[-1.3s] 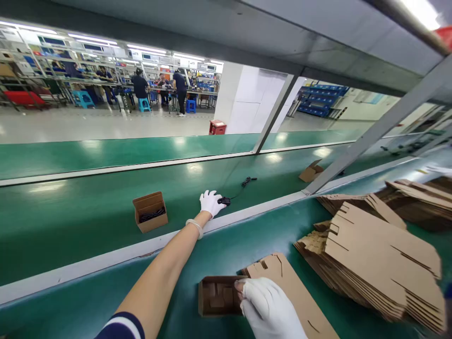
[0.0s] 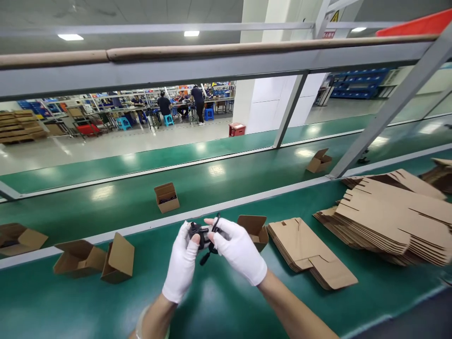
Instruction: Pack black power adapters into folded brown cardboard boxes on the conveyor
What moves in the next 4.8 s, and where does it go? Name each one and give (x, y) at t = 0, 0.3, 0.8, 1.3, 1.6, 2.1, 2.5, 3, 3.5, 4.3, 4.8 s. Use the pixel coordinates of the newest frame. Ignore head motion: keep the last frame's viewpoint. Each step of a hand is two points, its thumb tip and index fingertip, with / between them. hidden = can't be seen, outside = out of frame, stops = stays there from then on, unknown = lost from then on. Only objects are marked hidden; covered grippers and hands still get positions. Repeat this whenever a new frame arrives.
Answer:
black power adapter: (199, 235) (212, 237) (245, 225) (246, 230) (246, 229) (237, 222) (189, 194) (124, 206) stops
brown cardboard box: (253, 232) (253, 232) (254, 236) (257, 235) (257, 234) (235, 221) (188, 192) (126, 205) stops
brown cardboard box: (309, 250) (309, 250) (309, 250) (309, 250) (309, 250) (309, 250) (302, 249) (272, 244) (257, 266) (222, 248) (232, 260)
left hand: (196, 229)/(197, 221) (217, 232)/(215, 220) (241, 237)/(243, 221) (243, 244)/(246, 227) (243, 243)/(245, 229) (220, 221)/(221, 219) (178, 192)/(178, 190) (239, 230)/(221, 207) (248, 264)/(239, 218) (205, 235)/(227, 216) (221, 258)/(233, 218)
right hand: (210, 233)/(204, 223) (231, 223)/(230, 224) (248, 229)/(247, 230) (252, 246)/(249, 246) (257, 246)/(249, 242) (258, 226)/(251, 227) (296, 222)/(303, 228) (277, 214)/(280, 219) (249, 220)/(249, 231) unknown

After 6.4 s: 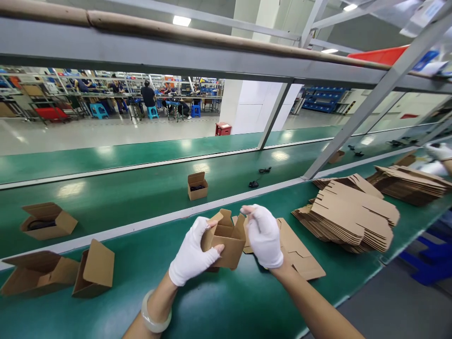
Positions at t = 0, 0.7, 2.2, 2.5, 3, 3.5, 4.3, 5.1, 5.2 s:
black power adapter: (254, 185) (254, 185) (254, 185) (209, 188) (178, 162) (113, 228) (144, 243) (157, 263) (168, 265)
left hand: (222, 245)/(218, 223) (224, 250)/(220, 236) (207, 199)/(201, 192) (214, 196)/(210, 192) (161, 173)/(172, 174) (129, 213)/(144, 208) (138, 225)/(153, 221) (163, 231)/(173, 231) (178, 233)/(184, 236)
right hand: (245, 214)/(235, 210) (226, 227)/(218, 221) (222, 247)/(217, 250) (224, 255)/(220, 253) (189, 243)/(187, 221) (192, 260)/(190, 258) outside/(173, 333) (187, 307)/(185, 297) (204, 269)/(200, 262)

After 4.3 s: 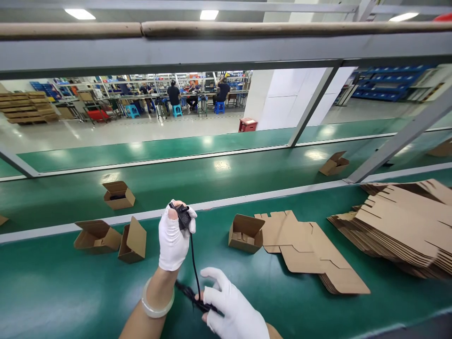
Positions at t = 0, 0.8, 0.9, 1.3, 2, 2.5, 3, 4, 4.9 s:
black power adapter: (183, 218) (197, 232) (206, 236) (240, 240) (238, 220) (241, 225) (231, 218) (129, 196) (129, 196)
brown cardboard box: (246, 233) (246, 233) (246, 233) (246, 233) (244, 235) (247, 235) (230, 218) (129, 194) (129, 194)
brown cardboard box: (290, 240) (290, 240) (290, 240) (290, 240) (290, 240) (290, 240) (290, 240) (249, 228) (229, 227)
left hand: (172, 207)/(183, 206) (193, 214)/(200, 217) (205, 218)/(210, 224) (227, 231)/(234, 234) (234, 234)/(237, 218) (236, 234)/(238, 222) (217, 211)/(219, 209) (251, 249)/(241, 214) (232, 233)/(224, 210)
right hand: (209, 320)/(196, 307) (211, 286)/(209, 278) (228, 256)/(224, 250) (237, 238)/(236, 236) (244, 224)/(240, 225) (248, 240)/(240, 236) unknown

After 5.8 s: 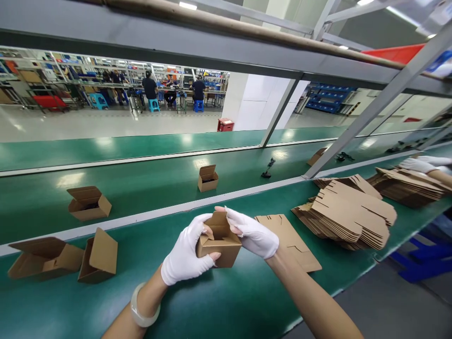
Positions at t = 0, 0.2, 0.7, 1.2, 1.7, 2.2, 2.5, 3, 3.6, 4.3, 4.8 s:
black power adapter: (266, 174) (266, 174) (266, 174) (266, 174) (266, 174) (240, 169) (254, 152) (216, 181) hidden (256, 237) (199, 206)
brown cardboard box: (220, 240) (221, 247) (223, 255) (223, 225) (245, 239) (248, 240) (243, 242) (243, 242) (243, 242) (245, 243) (242, 240)
left hand: (217, 253)/(211, 237) (219, 257)/(215, 237) (221, 259)/(218, 244) (222, 236)/(211, 209) (229, 191)/(224, 183) (234, 184)/(231, 180) (220, 163)/(221, 165) (197, 180)/(201, 175) (212, 224)/(209, 213) (235, 244)/(238, 228) (224, 230)/(227, 223)
right hand: (229, 228)/(214, 209) (228, 244)/(212, 215) (219, 242)/(219, 243) (240, 222)/(224, 220) (237, 246)/(234, 245) (238, 252)/(236, 254) (236, 248)/(230, 250) (199, 262)/(187, 252) (234, 229)/(228, 217) (248, 240)/(245, 240) (254, 235)/(248, 237)

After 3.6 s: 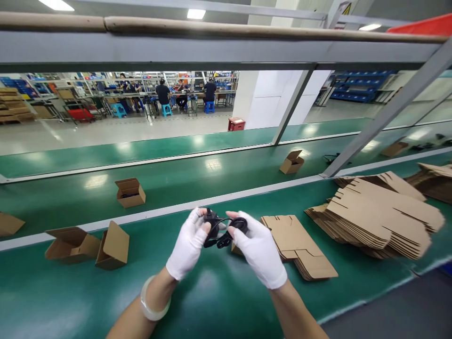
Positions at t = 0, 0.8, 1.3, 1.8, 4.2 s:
black power adapter: (212, 227) (249, 233) (199, 203) (176, 189) (83, 209)
brown cardboard box: (239, 247) (248, 242) (243, 239) (172, 189) (82, 209)
brown cardboard box: (299, 245) (299, 245) (299, 245) (294, 243) (206, 220)
left hand: (209, 220)/(208, 210) (239, 244)/(243, 228) (228, 229)/(231, 222) (166, 185)/(161, 181) (211, 242)/(206, 230)
right hand: (230, 225)/(226, 215) (252, 240)/(249, 240) (256, 234)/(249, 236) (288, 218)/(297, 222) (216, 209)/(208, 206)

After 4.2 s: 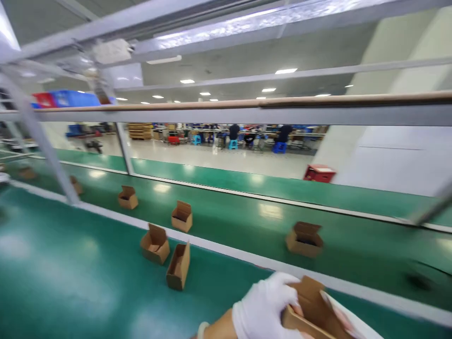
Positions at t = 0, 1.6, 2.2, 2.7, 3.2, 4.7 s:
black power adapter: (420, 281) (420, 281) (346, 257) (317, 214) (309, 234) outside
brown cardboard box: (316, 311) hidden outside outside outside outside
left hand: outside/(301, 320) (314, 335)/(305, 288) (346, 266)/(333, 254) (311, 209)/(307, 209) (258, 207)/(286, 220) outside

